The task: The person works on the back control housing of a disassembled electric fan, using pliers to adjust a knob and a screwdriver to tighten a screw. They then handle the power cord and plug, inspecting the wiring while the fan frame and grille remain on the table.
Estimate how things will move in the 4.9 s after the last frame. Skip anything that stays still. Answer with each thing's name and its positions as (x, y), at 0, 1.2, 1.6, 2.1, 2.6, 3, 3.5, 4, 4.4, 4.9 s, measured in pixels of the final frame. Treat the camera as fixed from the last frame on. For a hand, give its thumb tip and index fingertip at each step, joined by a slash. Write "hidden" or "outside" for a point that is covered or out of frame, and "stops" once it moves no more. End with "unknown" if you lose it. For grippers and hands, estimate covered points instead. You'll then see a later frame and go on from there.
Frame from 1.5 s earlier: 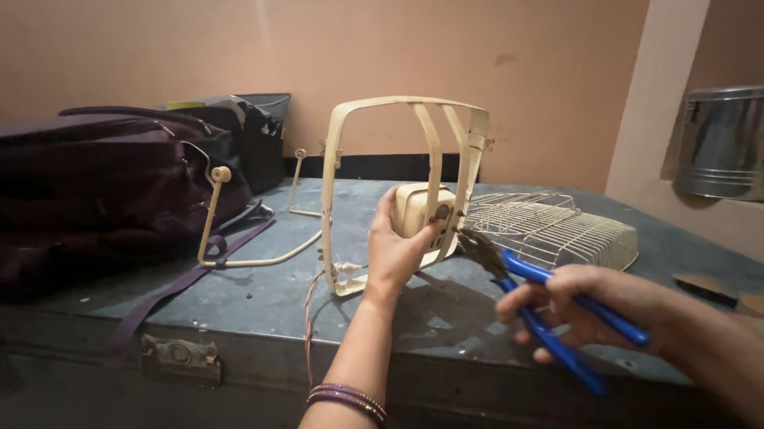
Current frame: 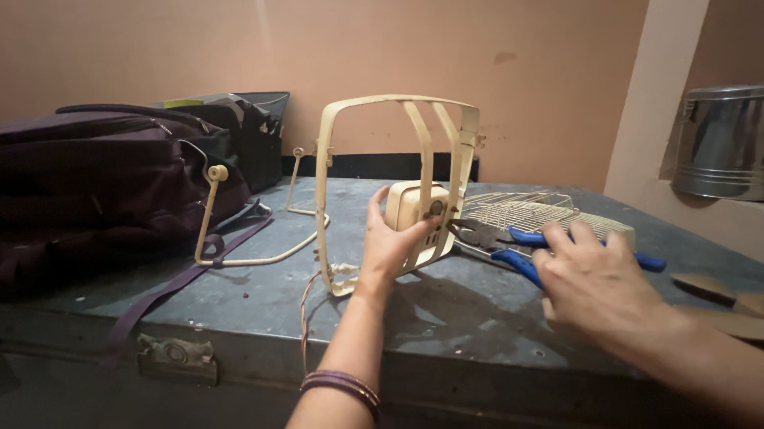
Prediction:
blue-handled pliers: (519, 247) (517, 265) (532, 285) (522, 253) (513, 249) (512, 249) (514, 246) (511, 250) (512, 253) (508, 260)
left hand: (436, 220)/(390, 188) (428, 220)/(418, 204) (430, 220)/(419, 203) (434, 226)/(419, 207) stops
right hand: (549, 297)/(549, 264) (545, 267)/(501, 294) (546, 298)/(521, 315) (555, 317)/(558, 276) (536, 313)/(550, 264) (543, 305)/(558, 272) (544, 308)/(562, 265) (540, 311)/(561, 268) (538, 315)/(566, 278) (514, 253)/(493, 292)

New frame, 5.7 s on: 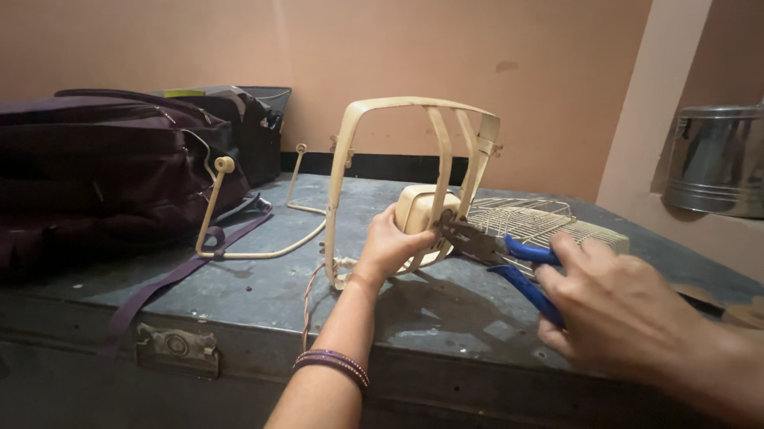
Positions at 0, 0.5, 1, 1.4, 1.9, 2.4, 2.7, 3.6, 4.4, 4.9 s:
blue-handled pliers: (519, 262) (509, 255) hidden hidden (644, 283) (639, 283) (615, 290) (625, 289) hidden hidden
cream fan frame with motor housing: (421, 210) (421, 209) (423, 210) (423, 210) (422, 210) (423, 215) (430, 224) (404, 218) (435, 226) (440, 227)
left hand: (434, 234)/(422, 210) (434, 232)/(422, 209) (437, 237)/(422, 210) (438, 237)/(422, 207) (445, 235)/(424, 208) (438, 245)/(423, 209) (441, 257)/(429, 219) (421, 248)/(395, 213) (426, 235)/(443, 198) (434, 233)/(449, 205)
right hand: (543, 323)/(563, 281) (546, 298)/(567, 271) (535, 324)/(533, 281) (516, 304)/(515, 306) (593, 342)/(577, 302) (577, 332)/(566, 305) (565, 327)/(558, 303) (553, 318)/(553, 298) (479, 264)/(485, 265) (472, 261)/(467, 252)

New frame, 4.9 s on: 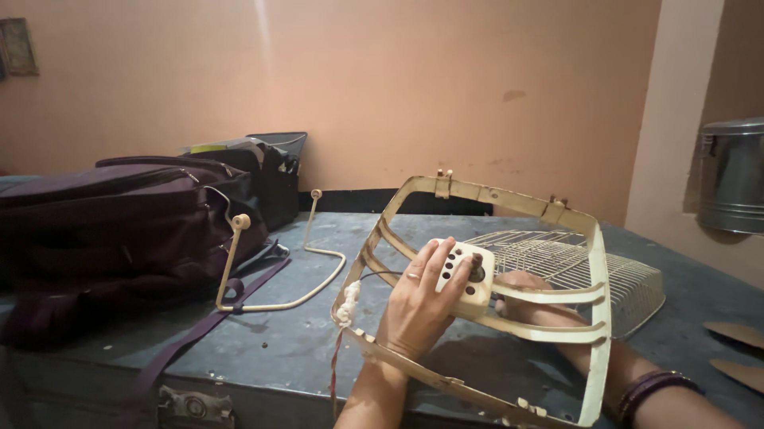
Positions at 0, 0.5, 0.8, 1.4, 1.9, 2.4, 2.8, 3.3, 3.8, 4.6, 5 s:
cream fan frame with motor housing: (461, 279) (448, 268) (456, 274) (460, 296) (457, 299) (455, 302) (458, 301) (452, 304) (457, 327) (452, 306) (453, 304)
black-handled screwdriver: hidden (539, 202) (605, 110) (508, 116) (506, 185) (499, 189) (480, 200) (471, 215) (478, 192) (472, 191) (458, 197)
left hand: (454, 286)/(468, 257) (444, 301)/(452, 246) (445, 302)/(452, 257) (452, 298)/(461, 281) (450, 303)/(459, 284) (431, 330)/(441, 269) (484, 366)/(434, 278) (477, 353)/(409, 291) (424, 349)/(425, 368) (459, 333)/(435, 266) (462, 335)/(442, 267)
right hand: (500, 304)/(493, 294) (543, 227)/(540, 221) (606, 137)/(605, 132) (491, 150)/(491, 145) (490, 202)/(492, 196) (482, 206)/(486, 200) (471, 215)/(476, 210) (467, 213)/(471, 207) (465, 209)/(470, 204) (462, 214)/(462, 203) (452, 219)/(452, 208)

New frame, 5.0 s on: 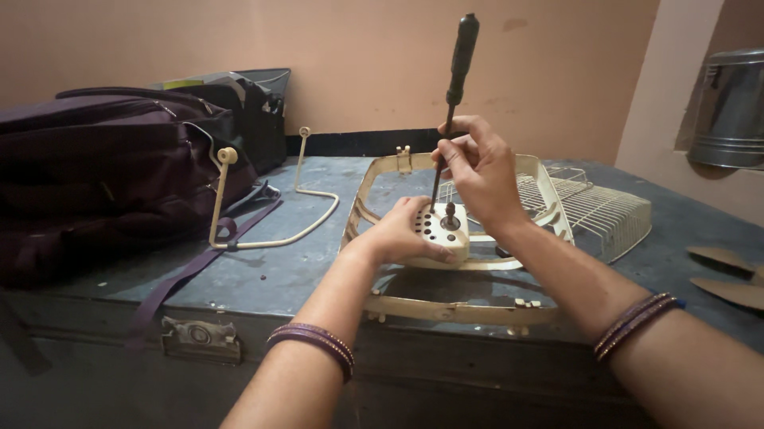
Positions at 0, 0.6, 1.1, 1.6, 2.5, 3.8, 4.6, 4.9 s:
black-handled screwdriver: (450, 113) (455, 109) (448, 110) (421, 115) (416, 114) (418, 118) (419, 116) (410, 118)
left hand: (450, 262)/(431, 200) (441, 262)/(423, 187) (439, 262)/(428, 197) (437, 261)/(420, 201) (439, 261)/(422, 203) (429, 174)/(427, 177) (426, 175)/(431, 173) (429, 172)/(426, 169)
right hand: (443, 143)/(443, 131) (447, 139)/(447, 128) (441, 139)/(441, 130) (418, 135)/(417, 130) (415, 134)/(412, 129) (417, 136)/(417, 141) (413, 137)/(408, 139) (406, 142)/(410, 147)

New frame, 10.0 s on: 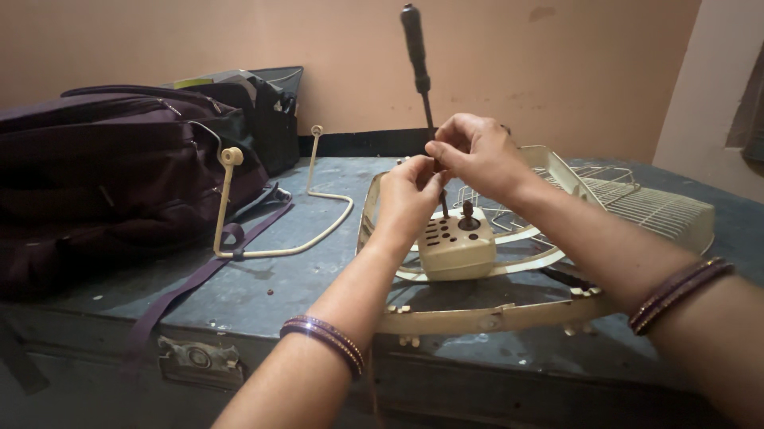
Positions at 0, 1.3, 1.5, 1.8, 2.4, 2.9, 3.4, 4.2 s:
black-handled screwdriver: (429, 112) (429, 109) (429, 110) (432, 109) (443, 109) (439, 107) (434, 108) (510, 70)
left hand: (445, 172)/(442, 170) (444, 168)/(448, 173) (443, 170)/(450, 175) (445, 169)/(452, 177) (440, 174)/(454, 173) (443, 173)/(453, 167) (446, 172)/(454, 176) (438, 194)/(428, 209)
right hand: (435, 147)/(441, 148) (430, 147)/(438, 150) (426, 147)/(440, 150) (430, 146)/(429, 149) (425, 143)/(429, 147) (426, 136)/(439, 139) (438, 136)/(435, 139) (477, 99)/(481, 102)

